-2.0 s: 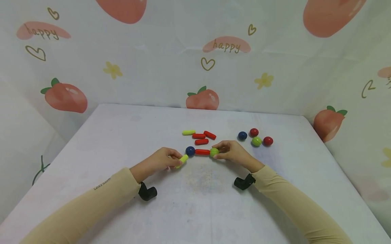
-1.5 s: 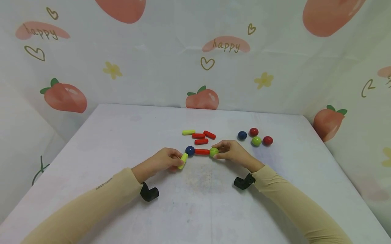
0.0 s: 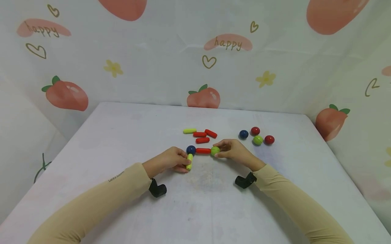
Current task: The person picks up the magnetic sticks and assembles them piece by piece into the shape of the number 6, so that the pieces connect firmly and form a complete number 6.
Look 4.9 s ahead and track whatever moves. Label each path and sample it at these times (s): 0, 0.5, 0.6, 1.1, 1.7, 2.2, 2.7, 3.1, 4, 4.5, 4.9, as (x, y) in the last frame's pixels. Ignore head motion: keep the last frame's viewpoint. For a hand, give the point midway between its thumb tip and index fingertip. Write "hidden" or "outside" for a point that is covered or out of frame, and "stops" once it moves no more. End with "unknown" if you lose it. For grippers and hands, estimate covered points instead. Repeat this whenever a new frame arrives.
right hand: (212, 152) (213, 152) (212, 152) (212, 152) (212, 152) (212, 153) (212, 152) (215, 147) (246, 127) (240, 132) (237, 136)

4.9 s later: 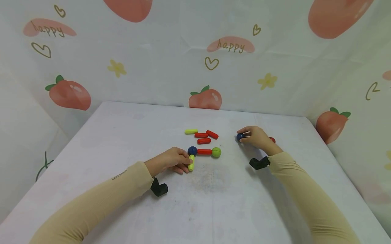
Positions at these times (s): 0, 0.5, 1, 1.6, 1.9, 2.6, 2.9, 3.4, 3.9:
dark blue magnetic ball: (241, 138) (241, 138) (242, 133) (236, 133) (233, 138) (223, 147) (217, 153) (204, 166) (196, 171)
right hand: (238, 137) (238, 137) (240, 132) (235, 132) (231, 136) (221, 148) (214, 154) (202, 166) (194, 172)

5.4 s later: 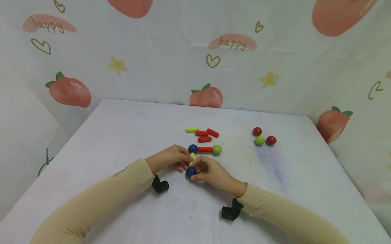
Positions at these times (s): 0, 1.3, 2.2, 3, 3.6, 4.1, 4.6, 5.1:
left hand: (191, 161) (191, 161) (191, 160) (191, 160) (191, 160) (191, 159) (190, 157) (184, 138)
right hand: (190, 174) (210, 144) (213, 150) stops

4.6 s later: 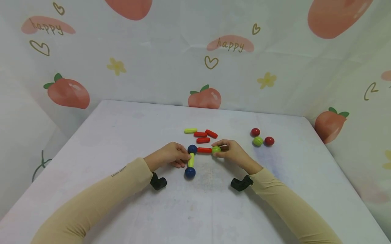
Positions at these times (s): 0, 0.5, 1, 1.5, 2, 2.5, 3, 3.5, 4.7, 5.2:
yellow-green magnetic stick: (191, 131) (191, 131) (191, 131) (191, 131) (191, 130) (190, 131) (190, 127) (189, 132) (179, 165) (180, 177)
left hand: (188, 158) (182, 139) (186, 127) (189, 127) (189, 130) (188, 131) (189, 127) (188, 132) (178, 166) (178, 178)

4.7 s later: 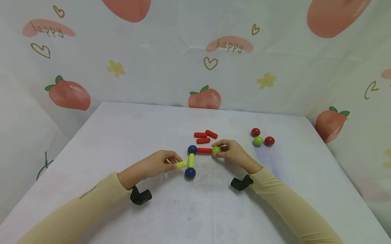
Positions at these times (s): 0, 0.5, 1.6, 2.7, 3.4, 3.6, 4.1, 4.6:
yellow-green magnetic stick: (180, 165) (180, 177) (187, 189) (190, 186) stops
left hand: (178, 166) (178, 179) (187, 190) stops

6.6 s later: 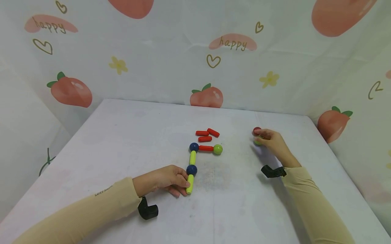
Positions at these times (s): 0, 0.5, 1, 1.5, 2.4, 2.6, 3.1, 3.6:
lime green magnetic ball: (258, 141) (256, 143) (257, 143) (252, 142) (235, 149) (230, 153) (219, 163) (207, 175)
right hand: (254, 136) (253, 142) (253, 142) (249, 141) (231, 148) (227, 152) (215, 163) (203, 175)

